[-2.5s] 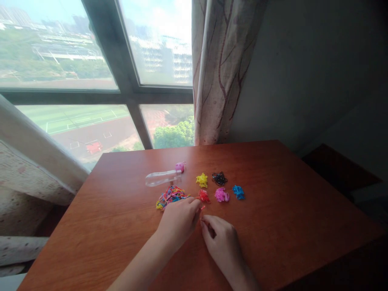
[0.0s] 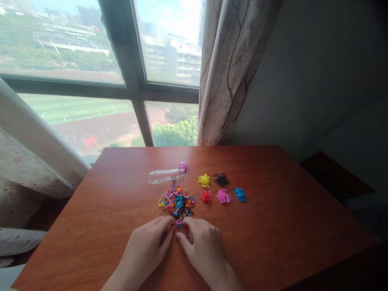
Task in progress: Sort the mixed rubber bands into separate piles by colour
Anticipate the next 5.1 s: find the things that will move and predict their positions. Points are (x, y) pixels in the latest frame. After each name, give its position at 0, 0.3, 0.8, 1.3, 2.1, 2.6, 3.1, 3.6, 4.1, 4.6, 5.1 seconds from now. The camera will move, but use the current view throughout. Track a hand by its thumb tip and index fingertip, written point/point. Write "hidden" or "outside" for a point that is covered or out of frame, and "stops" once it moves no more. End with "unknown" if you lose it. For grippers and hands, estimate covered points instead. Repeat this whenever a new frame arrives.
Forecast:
black rubber band: hidden hidden (189, 219) (188, 218) (226, 179) (226, 177) hidden hidden hidden hidden hidden
pink rubber band: hidden hidden hidden hidden hidden hidden hidden (179, 222) (180, 222) (176, 222) (225, 191)
left hand: (170, 228)/(175, 229) (170, 228)/(175, 230) (171, 228)/(174, 230) (170, 228)/(174, 231) (170, 229)/(175, 231) (170, 229)/(174, 232) (170, 228)/(174, 232) (170, 229)/(175, 230) (174, 227)/(175, 229) (171, 226)/(173, 227) (217, 198)/(217, 200)
right hand: (184, 233)/(183, 231) (191, 226)/(188, 228) (195, 220)/(192, 224) (194, 220)/(191, 223) (230, 180)/(229, 181) (230, 178)/(228, 180) (209, 206)/(205, 210) (185, 231)/(185, 231) (190, 229)/(186, 235) (189, 230)/(187, 236) (194, 233)/(188, 235)

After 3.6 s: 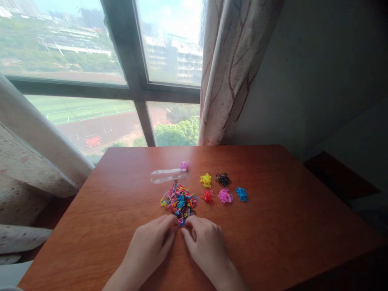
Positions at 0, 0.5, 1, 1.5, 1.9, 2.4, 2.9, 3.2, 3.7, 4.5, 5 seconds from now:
pink rubber band: (181, 221) (182, 221) (178, 221) (227, 190) hidden hidden hidden hidden hidden hidden hidden
blue rubber band: hidden hidden hidden hidden hidden hidden (218, 211) (242, 197) (239, 196) hidden hidden
left hand: (172, 228)/(177, 229) (177, 226)/(177, 228) (173, 224)/(175, 225) (219, 197)/(219, 199) (228, 195)/(230, 198) (208, 197)/(208, 202) (177, 229)/(182, 231) (178, 234)/(182, 238) stops
right hand: (187, 230)/(187, 230) (192, 228)/(188, 234) (191, 229)/(189, 234) (196, 232)/(190, 234) (196, 233)/(190, 233) (195, 233)/(192, 239) (224, 219)/(220, 223) (244, 200)/(242, 203) (242, 200)/(240, 202) (241, 204)/(236, 198) (226, 211)/(219, 209)

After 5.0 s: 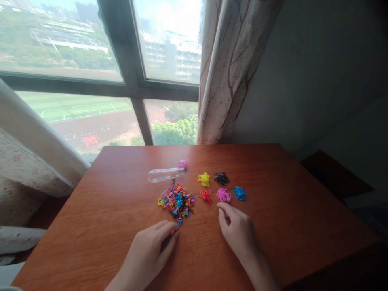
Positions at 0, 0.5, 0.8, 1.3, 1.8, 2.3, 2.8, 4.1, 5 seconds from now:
pink rubber band: hidden hidden hidden hidden hidden (180, 219) (176, 213) hidden hidden
left hand: (174, 233)/(178, 237) (174, 229)/(176, 228) (176, 226)/(176, 226) (173, 226)/(177, 226) (173, 226)/(177, 224) (176, 222)/(178, 224) (172, 219)/(175, 218) (200, 197)/(201, 200) (170, 225)/(173, 225)
right hand: (223, 210)/(217, 208) (193, 222)/(188, 224) (193, 222)/(188, 224) (193, 222)/(188, 225) (195, 220)/(188, 219) (195, 221)/(188, 221) (195, 221)/(188, 223) (193, 225)/(188, 227) (188, 226)/(186, 232)

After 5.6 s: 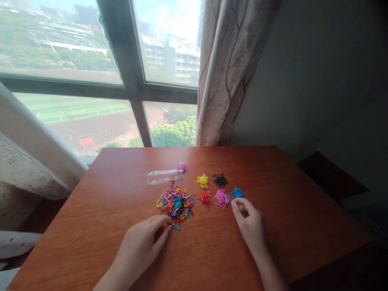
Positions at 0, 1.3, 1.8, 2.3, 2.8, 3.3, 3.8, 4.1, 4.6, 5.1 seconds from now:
blue rubber band: (176, 229) (176, 229) (176, 229) (176, 229) (176, 229) (176, 229) (176, 229) (176, 229) (179, 229) (224, 204)
red rubber band: hidden hidden hidden (176, 221) (180, 216) (208, 199) (206, 197) hidden hidden hidden
left hand: (169, 227)/(172, 227) (168, 228)/(173, 228) (170, 229)/(173, 230) (172, 223)/(175, 225) (177, 218)/(179, 220) (200, 202)/(201, 206) (200, 202)/(201, 206) (191, 203)/(193, 206) (170, 227)/(173, 229) (170, 227)/(174, 230)
right hand: (234, 203)/(232, 206) (206, 218)/(203, 223) (196, 227)/(193, 234) (196, 227)/(193, 233) (196, 228)/(193, 233) (196, 229)/(193, 234) (196, 228)/(194, 234) (196, 229)/(192, 234) (186, 236)/(183, 238) (224, 208)/(221, 211)

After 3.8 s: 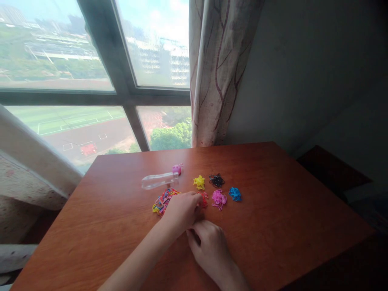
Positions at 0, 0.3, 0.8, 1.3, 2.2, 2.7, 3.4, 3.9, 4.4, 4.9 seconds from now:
blue rubber band: (174, 235) (174, 235) (175, 234) (220, 205) (236, 196) hidden hidden hidden hidden hidden
left hand: (196, 205)/(198, 208) (187, 206)/(189, 210) (167, 232)/(170, 233) (166, 232)/(170, 235) (166, 232)/(171, 235) (166, 231)/(170, 234) (166, 227)/(172, 211) (168, 224)/(174, 210) (151, 217)/(153, 208) (156, 222)/(163, 211)
right hand: (194, 231)/(191, 238) (193, 232)/(189, 237) (183, 240)/(180, 242) (221, 209)/(218, 212) (238, 198)/(237, 199) (201, 220)/(197, 223) (196, 227)/(191, 231) (196, 226)/(189, 228) (192, 220)/(189, 204) (191, 225)/(183, 220)

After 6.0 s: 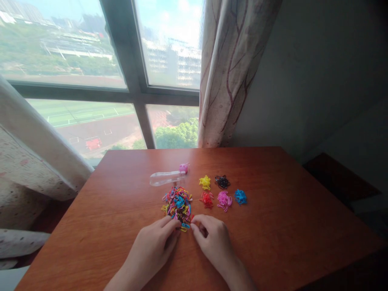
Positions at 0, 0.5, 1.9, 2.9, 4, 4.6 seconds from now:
black rubber band: (190, 224) (191, 223) (225, 181) hidden hidden hidden
pink rubber band: hidden hidden hidden (185, 225) (223, 195) hidden
left hand: (175, 230)/(181, 231) (176, 230)/(181, 232) (176, 229)/(181, 232) (180, 227)/(183, 230) (221, 199)/(223, 200) (173, 228)/(177, 228)
right hand: (195, 224)/(192, 227) (195, 223)/(193, 226) (230, 182)/(227, 183) (201, 229)/(195, 233) (201, 230)/(197, 234) (196, 231)/(192, 232)

